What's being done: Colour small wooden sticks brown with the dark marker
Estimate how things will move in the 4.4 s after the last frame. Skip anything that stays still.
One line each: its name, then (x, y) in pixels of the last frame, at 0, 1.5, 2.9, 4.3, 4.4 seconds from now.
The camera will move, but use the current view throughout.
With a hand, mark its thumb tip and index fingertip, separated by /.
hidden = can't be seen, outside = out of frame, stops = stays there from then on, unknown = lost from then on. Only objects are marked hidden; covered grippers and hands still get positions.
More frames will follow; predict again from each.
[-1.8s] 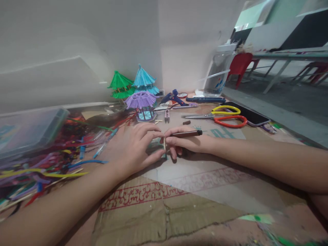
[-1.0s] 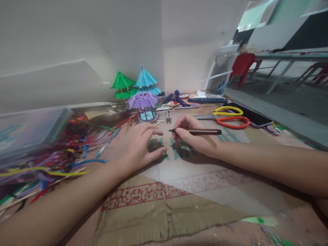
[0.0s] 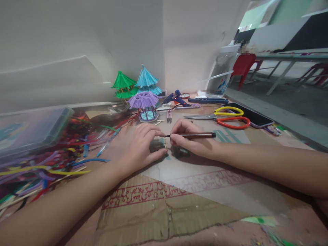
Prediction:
right hand: (169, 136)/(174, 137) (168, 141)/(171, 137) (169, 146)/(171, 141) stops

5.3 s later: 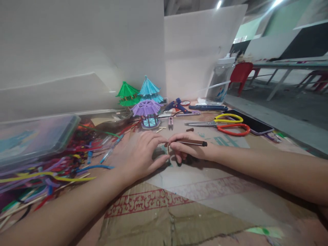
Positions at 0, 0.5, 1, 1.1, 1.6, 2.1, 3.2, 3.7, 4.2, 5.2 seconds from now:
dark brown marker: (189, 142) (188, 140) (187, 141) (187, 141) (193, 135) (192, 138) (186, 142) stops
left hand: (168, 155)/(167, 143) (169, 157)/(168, 146) (169, 157)/(168, 146) (169, 156)/(168, 146) (166, 156)/(164, 147) (167, 156)/(164, 147) (167, 156)/(164, 149) stops
right hand: (168, 145)/(165, 149) (166, 145)/(168, 150) (167, 145)/(169, 150) (167, 145)/(169, 150) (175, 134)/(174, 135) (173, 138)/(179, 143) (169, 144)/(173, 143) (169, 145)/(173, 144) (169, 148)/(174, 146) (169, 149)/(175, 149)

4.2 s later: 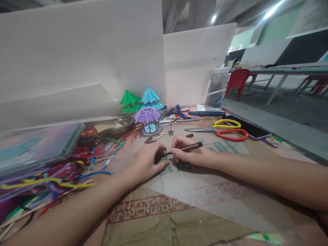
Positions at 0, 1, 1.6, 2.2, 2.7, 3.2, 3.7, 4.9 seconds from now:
left hand: (167, 161)/(164, 156) (167, 161)/(164, 156) (167, 161)/(164, 155) (165, 159)/(163, 149) (167, 162)/(167, 153) (168, 162)/(167, 153) (166, 161)/(166, 151) (165, 160)/(163, 152)
right hand: (169, 153)/(174, 151) (169, 154)/(176, 154) (169, 155)/(175, 155) (169, 149)/(168, 151) (168, 153)/(170, 156) (168, 155)/(170, 157) (169, 150)/(169, 154) (168, 154)/(175, 153)

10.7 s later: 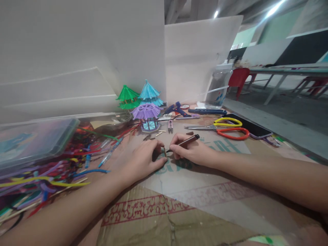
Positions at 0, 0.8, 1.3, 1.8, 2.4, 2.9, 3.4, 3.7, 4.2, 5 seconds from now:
left hand: (164, 158)/(161, 154) (165, 157)/(161, 153) (165, 156)/(161, 153) (165, 157)/(162, 152) (165, 156)/(162, 152) (165, 156)/(162, 152) (165, 157)/(162, 152) (165, 157)/(162, 152) (165, 157)/(163, 149) (168, 160)/(168, 151)
right hand: (168, 147)/(173, 150) (168, 147)/(173, 149) (168, 148)/(173, 151) (169, 147)/(172, 150) (169, 148)/(171, 150) (169, 147)/(172, 150) (168, 148)/(171, 150) (169, 146)/(169, 147) (170, 143)/(169, 145) (167, 150)/(169, 155)

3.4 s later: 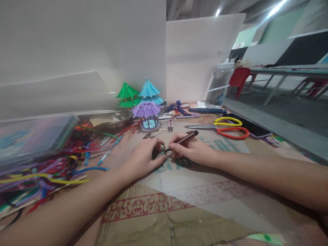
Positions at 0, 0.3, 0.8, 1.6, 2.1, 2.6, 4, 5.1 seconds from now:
dark brown marker: (182, 141) (182, 140) (184, 139) (183, 142) (188, 137) (190, 141) (185, 143) (183, 142)
left hand: (165, 155)/(161, 150) (165, 156)/(162, 150) (165, 155)/(163, 148) (167, 158)/(168, 150) (164, 157)/(164, 146) (164, 156)/(164, 147) (165, 157)/(163, 150) (165, 157)/(163, 150)
right hand: (168, 146)/(171, 148) (169, 144)/(169, 146) (171, 141)/(169, 143) (167, 149)/(169, 154) (176, 132)/(166, 136) (174, 143)/(178, 142) (173, 147)/(174, 146) (170, 146)/(172, 145)

